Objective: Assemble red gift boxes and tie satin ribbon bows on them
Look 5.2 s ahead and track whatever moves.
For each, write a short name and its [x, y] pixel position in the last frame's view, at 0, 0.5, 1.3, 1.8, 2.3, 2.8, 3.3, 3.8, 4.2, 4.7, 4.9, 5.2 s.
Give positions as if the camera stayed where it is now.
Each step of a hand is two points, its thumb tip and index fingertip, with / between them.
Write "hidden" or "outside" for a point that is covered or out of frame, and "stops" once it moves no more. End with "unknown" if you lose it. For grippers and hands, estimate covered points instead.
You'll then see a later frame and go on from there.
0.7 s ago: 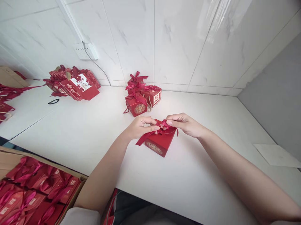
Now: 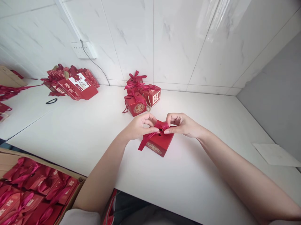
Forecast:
left hand: [160, 131]/[157, 124] [158, 125]/[160, 128] [160, 131]/[157, 130] [163, 134]/[157, 129] [160, 127]/[158, 128] [157, 130]/[157, 126] [160, 133]/[160, 127] [161, 130]/[161, 126] [159, 123]/[159, 128] [161, 132]/[160, 130] [158, 130]/[160, 129] [156, 126]/[161, 128]
right hand: [166, 132]/[169, 128] [165, 132]/[164, 125] [163, 131]/[160, 125] [160, 131]/[162, 128] [162, 127]/[162, 127] [161, 128]/[162, 126] [159, 128]/[161, 125] [159, 126]/[162, 126] [162, 129]/[162, 130] [164, 131]/[162, 133] [163, 129]/[163, 129] [163, 131]/[164, 130]

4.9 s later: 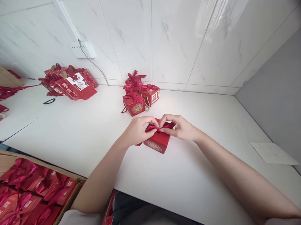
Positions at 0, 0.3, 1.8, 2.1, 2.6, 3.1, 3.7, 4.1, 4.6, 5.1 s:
red satin ribbon: [158, 128] [159, 128] [159, 129] [160, 130] [162, 130] [163, 130] [163, 129] [167, 128] [167, 130] [165, 129]
left hand: [156, 130]/[158, 128] [155, 126]/[159, 128] [156, 126]/[152, 131] [154, 131]/[148, 134] [147, 132]/[142, 134] [145, 131]/[140, 133] [150, 123]/[147, 127] [165, 130]/[164, 130] [164, 132]/[162, 132] [160, 132]/[161, 129]
right hand: [162, 129]/[161, 129] [161, 131]/[162, 130] [162, 129]/[163, 130] [165, 129]/[167, 131] [171, 127]/[170, 131] [174, 127]/[174, 130] [171, 123]/[173, 126] [168, 118]/[172, 121] [176, 134]/[188, 136] [187, 133]/[193, 136]

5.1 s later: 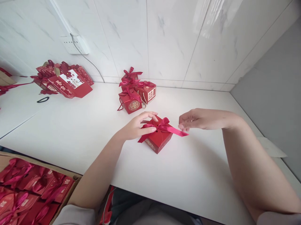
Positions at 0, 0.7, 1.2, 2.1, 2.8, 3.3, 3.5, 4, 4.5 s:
left hand: [155, 128]/[156, 125] [149, 128]/[148, 129] [150, 124]/[150, 126] [148, 121]/[153, 121] [152, 126]/[154, 124] [151, 124]/[144, 129] [152, 125]/[143, 130] [153, 121]/[143, 129] [154, 121]/[144, 129]
right hand: [181, 129]/[188, 132] [165, 121]/[167, 122] [164, 120]/[166, 124] [165, 123]/[172, 129] [166, 124]/[170, 129] [165, 122]/[170, 128] [165, 121]/[169, 127] [165, 129]/[163, 129] [168, 121]/[180, 127]

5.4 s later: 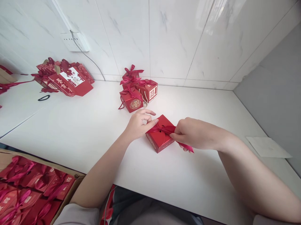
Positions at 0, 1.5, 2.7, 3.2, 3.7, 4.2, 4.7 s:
red satin ribbon: [163, 129] [163, 130] [161, 126] [160, 128] [160, 128] [158, 127] [155, 124]
left hand: [158, 121]/[147, 129] [155, 128]/[149, 132] [153, 125]/[141, 128] [153, 129]/[139, 130] [153, 128]/[145, 123] [151, 125]/[145, 124] [149, 132]/[145, 136]
right hand: [174, 137]/[188, 146] [171, 127]/[179, 129] [169, 122]/[183, 123] [169, 126]/[174, 126] [173, 119]/[180, 122] [172, 123]/[171, 125] [161, 125]/[164, 127]

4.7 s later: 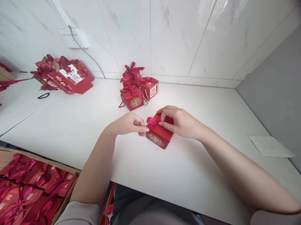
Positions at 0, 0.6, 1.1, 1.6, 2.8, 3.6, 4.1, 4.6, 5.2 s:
red gift box: [160, 131] [163, 128] [168, 133] [168, 134] stops
red satin ribbon: [156, 122] [163, 121] [167, 128] [168, 129] [168, 128] [164, 128] [164, 129] [162, 128] [167, 125]
left hand: [150, 130]/[145, 134] [154, 132]/[153, 135] [157, 135]/[157, 140] [154, 139]/[153, 143] [165, 135]/[164, 126] [157, 125]/[156, 121] [155, 125]/[155, 125] [157, 128]/[155, 127] [160, 133]/[156, 131]
right hand: [161, 123]/[165, 126] [176, 118]/[175, 118] [173, 118]/[179, 126] [173, 122]/[177, 127] [170, 118]/[168, 120] [164, 130]/[163, 131] [166, 140]/[155, 135] [164, 131]/[163, 133] [167, 117]/[157, 118]

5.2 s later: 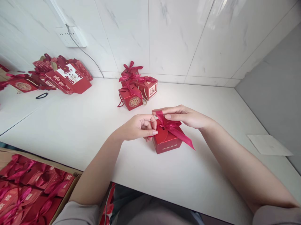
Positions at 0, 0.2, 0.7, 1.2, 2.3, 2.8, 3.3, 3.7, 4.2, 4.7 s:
red gift box: [166, 135] [164, 132] [159, 133] [160, 134] stops
red satin ribbon: [166, 124] [164, 123] [160, 126] [159, 126] [160, 127] stops
left hand: [159, 133]/[154, 131] [160, 139]/[154, 135] [151, 123]/[149, 125] [153, 127]/[158, 115] [157, 121]/[144, 130] [159, 123]/[145, 130] [159, 134]/[143, 129] [159, 134]/[146, 131] [158, 138]/[151, 131] [155, 128]/[150, 112]
right hand: [165, 117]/[156, 118] [165, 112]/[156, 114] [162, 118]/[152, 120] [164, 118]/[160, 119] [170, 130]/[169, 134] [175, 135]/[172, 137] [180, 140]/[196, 139] [183, 141]/[198, 141] [190, 139]/[196, 140] [171, 118]/[168, 119]

